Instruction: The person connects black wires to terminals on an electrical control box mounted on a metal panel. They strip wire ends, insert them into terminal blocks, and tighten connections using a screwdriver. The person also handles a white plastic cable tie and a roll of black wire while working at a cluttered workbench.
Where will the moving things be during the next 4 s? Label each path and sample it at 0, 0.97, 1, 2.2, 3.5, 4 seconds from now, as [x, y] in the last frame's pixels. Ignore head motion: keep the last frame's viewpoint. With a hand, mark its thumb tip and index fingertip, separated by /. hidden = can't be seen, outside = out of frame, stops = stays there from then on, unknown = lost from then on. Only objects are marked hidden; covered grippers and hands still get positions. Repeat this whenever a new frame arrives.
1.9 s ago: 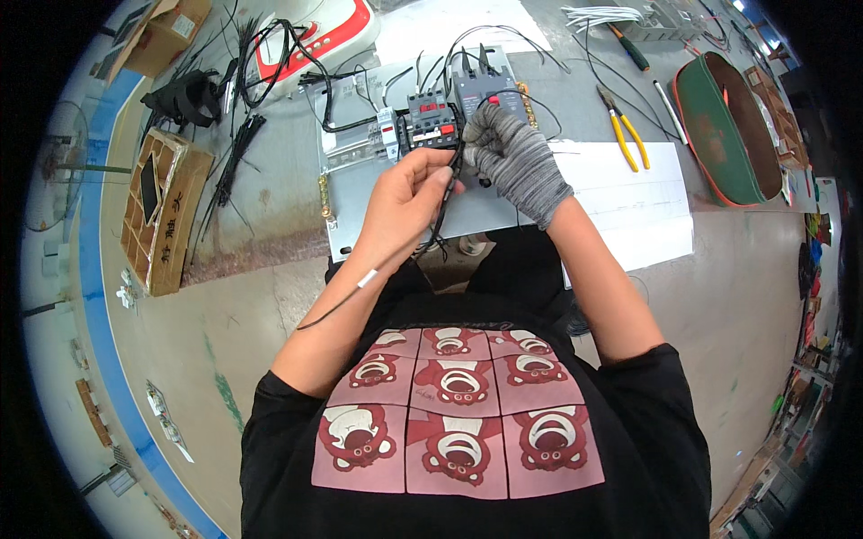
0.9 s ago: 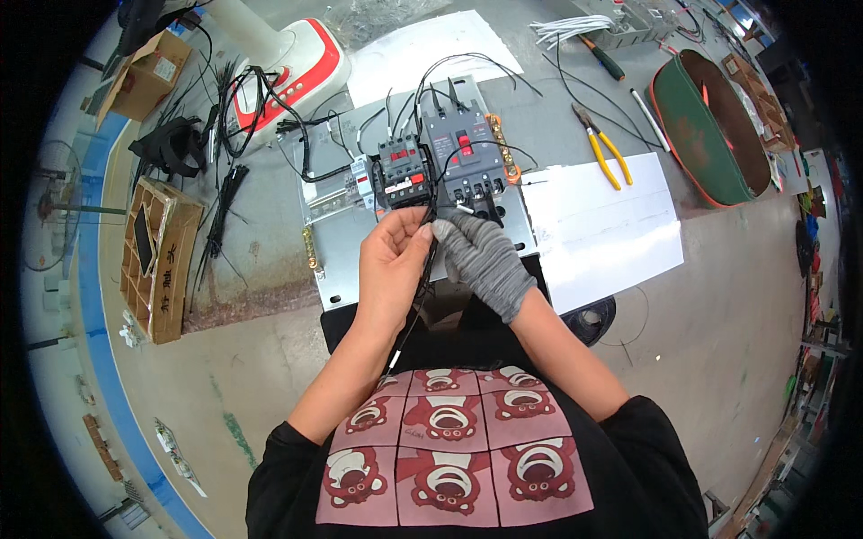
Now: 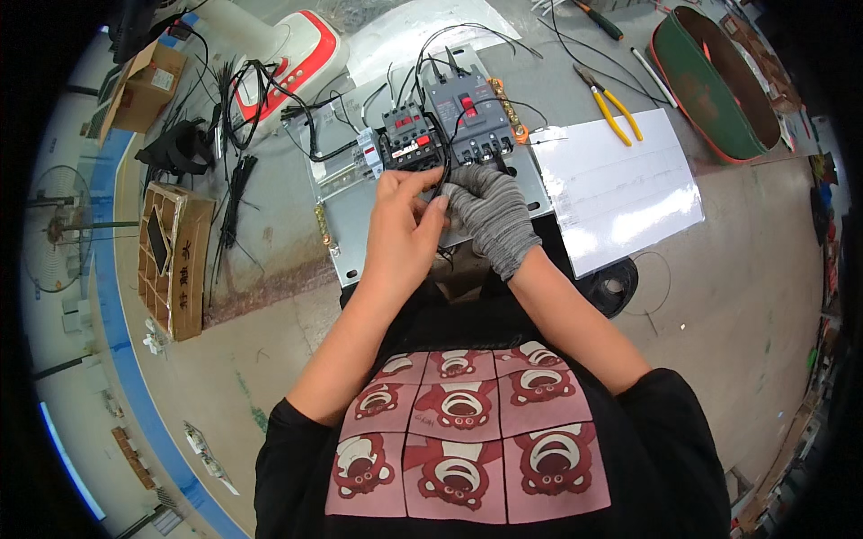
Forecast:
left hand: [440, 202]/[439, 177] [430, 190]/[426, 181] [431, 189]/[426, 180] [428, 185]/[433, 175] [437, 200]/[441, 186] [426, 203]/[414, 194]

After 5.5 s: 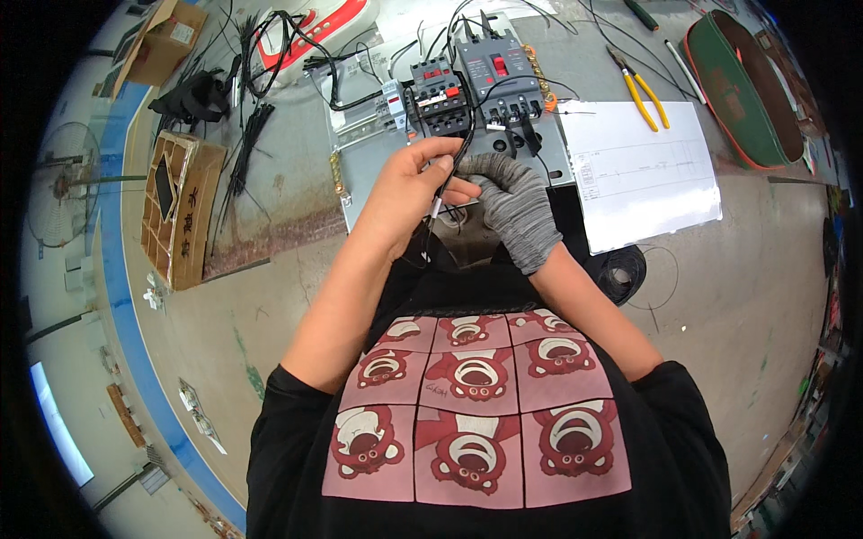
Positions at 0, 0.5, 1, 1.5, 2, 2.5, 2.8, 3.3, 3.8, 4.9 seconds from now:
bundle of black wires with white labels: [460, 156] [459, 142] [460, 152] [465, 155] [464, 157] [462, 169] [462, 170] [454, 178] [462, 159] [460, 155]
left hand: [457, 158]/[467, 149] [452, 163]/[440, 156] [453, 173]/[449, 172] [450, 177]/[442, 173] [452, 183]/[441, 184] [449, 194]/[439, 206] [441, 208]/[431, 219] [450, 218]/[443, 227] [452, 184]/[444, 185] [447, 176]/[439, 170]
right hand: [471, 179]/[463, 173] [460, 148]/[459, 151] [466, 160]/[461, 155] [461, 155]/[461, 162] [465, 160]/[462, 168] [463, 165]/[461, 171] [462, 166]/[460, 173] [460, 166]/[458, 171] [466, 163]/[463, 166] [467, 171]/[468, 165]

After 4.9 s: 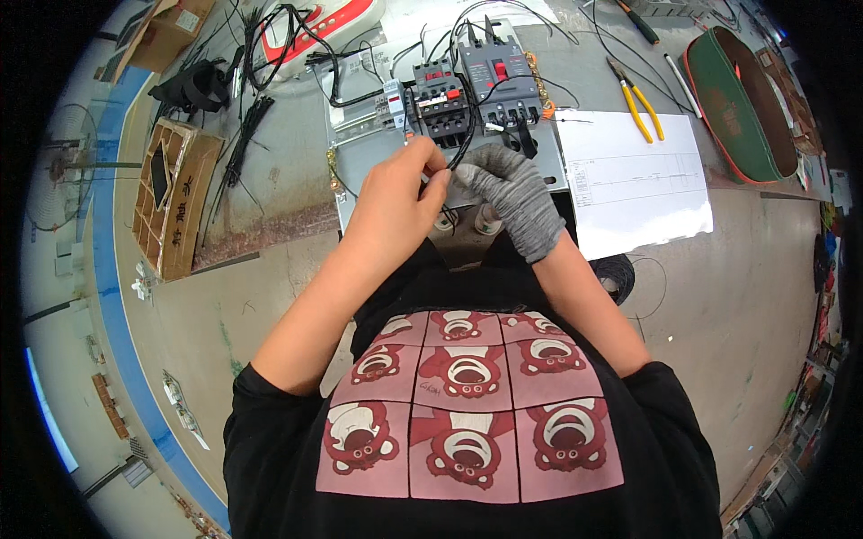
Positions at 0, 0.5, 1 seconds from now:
bundle of black wires with white labels: [457, 156] [471, 116] [477, 140]
left hand: [443, 176]/[436, 170] [448, 143]/[452, 130] [435, 79]/[442, 80]
right hand: [463, 173]/[464, 167] [495, 136]/[494, 116] [492, 127]/[487, 112]

